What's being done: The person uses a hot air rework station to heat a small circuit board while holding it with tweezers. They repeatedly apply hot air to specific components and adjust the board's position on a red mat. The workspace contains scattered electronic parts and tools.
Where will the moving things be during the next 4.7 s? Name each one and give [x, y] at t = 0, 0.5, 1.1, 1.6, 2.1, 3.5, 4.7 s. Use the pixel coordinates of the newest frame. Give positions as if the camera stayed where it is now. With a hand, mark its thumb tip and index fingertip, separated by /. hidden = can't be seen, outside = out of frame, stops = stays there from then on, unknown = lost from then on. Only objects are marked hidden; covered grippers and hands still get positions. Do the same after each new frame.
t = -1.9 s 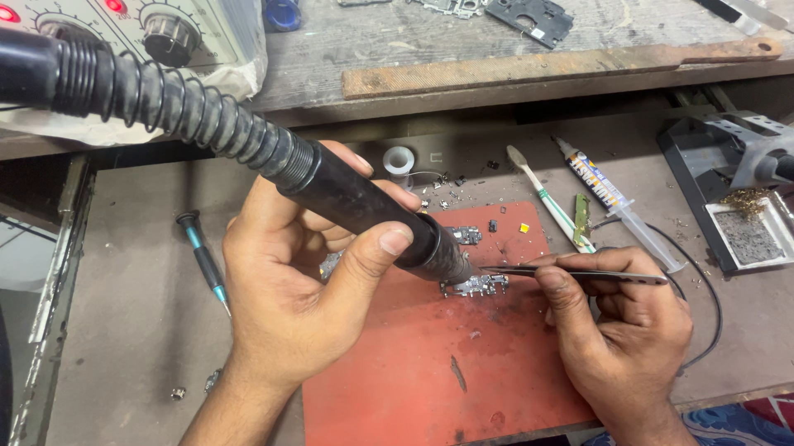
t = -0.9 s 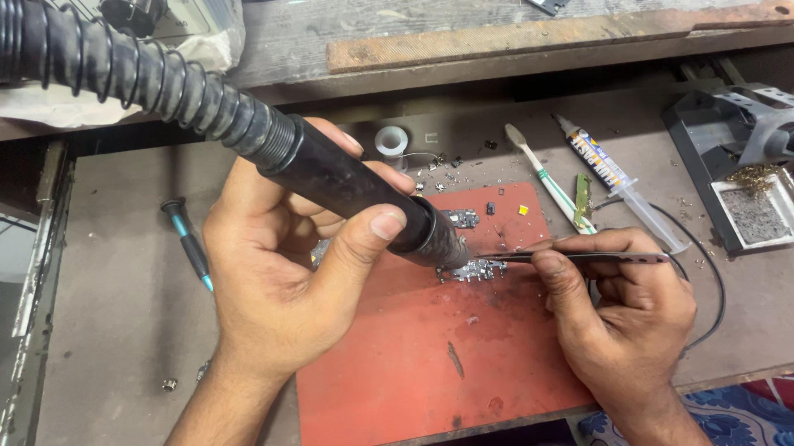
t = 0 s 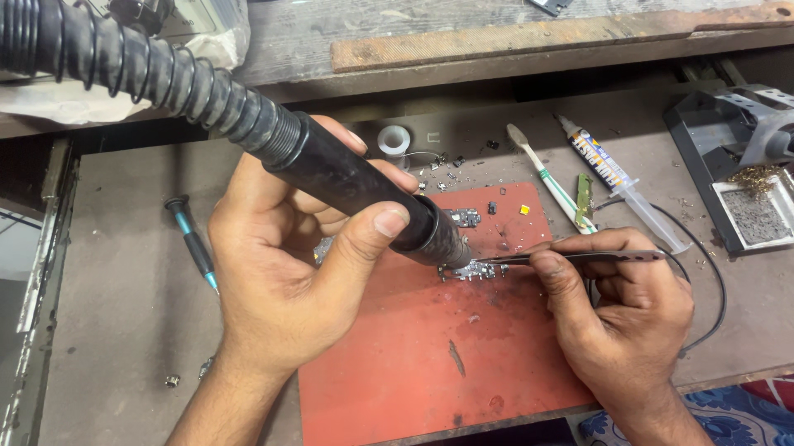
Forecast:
black hot air gun handpiece: [333, 173] [332, 173] [332, 173] [304, 164] [312, 168] [304, 159] [310, 166]
metal tweezers: [569, 258] [564, 258] [573, 257] [587, 254] [609, 249] [589, 212] [599, 238]
left hand: [388, 212]/[348, 146] [390, 207]/[350, 145] [390, 207]/[347, 154] [368, 193]/[323, 132] [376, 201]/[328, 147] [370, 194]/[323, 141] [371, 199]/[325, 149]
right hand: [548, 257]/[562, 247] [544, 260]/[558, 250] [551, 258]/[564, 247] [562, 255]/[581, 243] [586, 243]/[610, 236] [573, 217]/[582, 204] [581, 241]/[591, 229]

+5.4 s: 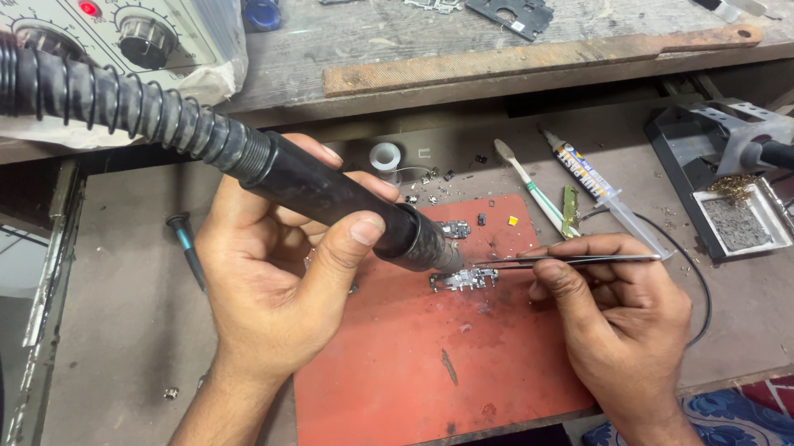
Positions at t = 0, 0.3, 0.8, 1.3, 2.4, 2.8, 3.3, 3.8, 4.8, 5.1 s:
metal tweezers: [566, 260] [567, 262] [564, 265] [564, 264] [550, 269] stops
right hand: [548, 266]/[559, 251] [551, 269]/[562, 252] [548, 272]/[559, 255] [548, 271]/[559, 254] [534, 278]/[544, 261] [535, 279]/[544, 264] [534, 279]/[543, 259] [535, 280]/[540, 261] stops

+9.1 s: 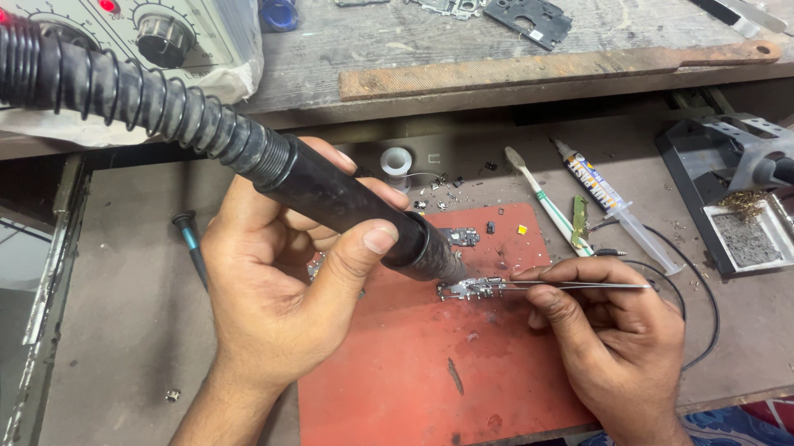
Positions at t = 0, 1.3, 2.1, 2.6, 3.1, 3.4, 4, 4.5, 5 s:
black hot air gun handpiece: [325, 192] [324, 192] [326, 192] [328, 193] [330, 195] [334, 195] [337, 195] stops
left hand: [381, 226]/[340, 173] [379, 226]/[338, 174] [378, 233]/[337, 173] [383, 228]/[343, 176] [380, 235]/[343, 174] [388, 230]/[348, 178] [390, 230]/[351, 181] [390, 235]/[354, 176] [391, 237]/[351, 185]

